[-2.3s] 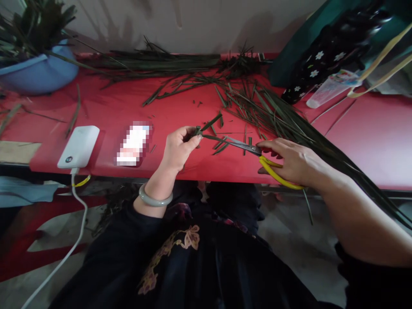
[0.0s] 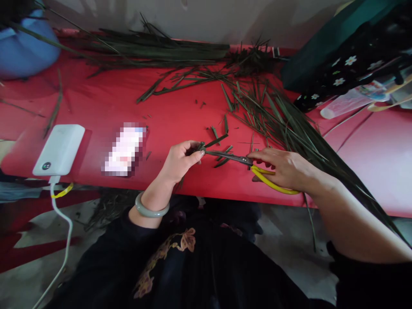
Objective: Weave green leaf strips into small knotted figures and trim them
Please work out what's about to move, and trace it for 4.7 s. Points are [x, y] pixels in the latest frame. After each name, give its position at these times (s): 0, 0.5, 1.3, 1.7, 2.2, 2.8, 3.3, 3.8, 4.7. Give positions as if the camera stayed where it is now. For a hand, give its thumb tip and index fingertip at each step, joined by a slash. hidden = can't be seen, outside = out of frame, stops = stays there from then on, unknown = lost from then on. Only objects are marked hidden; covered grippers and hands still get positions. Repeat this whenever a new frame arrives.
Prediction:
yellow-handled scissors: [252, 166] [251, 166] [251, 168] [258, 167] [261, 172] [259, 171] [258, 172] [257, 174] [255, 175]
small knotted green leaf figure: [202, 147] [203, 147] [203, 148] [196, 146] [194, 145] [196, 146] [196, 146] [200, 149] [204, 153]
right hand: [251, 176]/[247, 158] [251, 176]/[245, 159] [252, 174]/[243, 161] [256, 177]/[250, 159] [261, 180]/[256, 163] [260, 179]/[254, 161] [260, 179]/[251, 164] [257, 179]/[250, 166] [255, 181]/[249, 167]

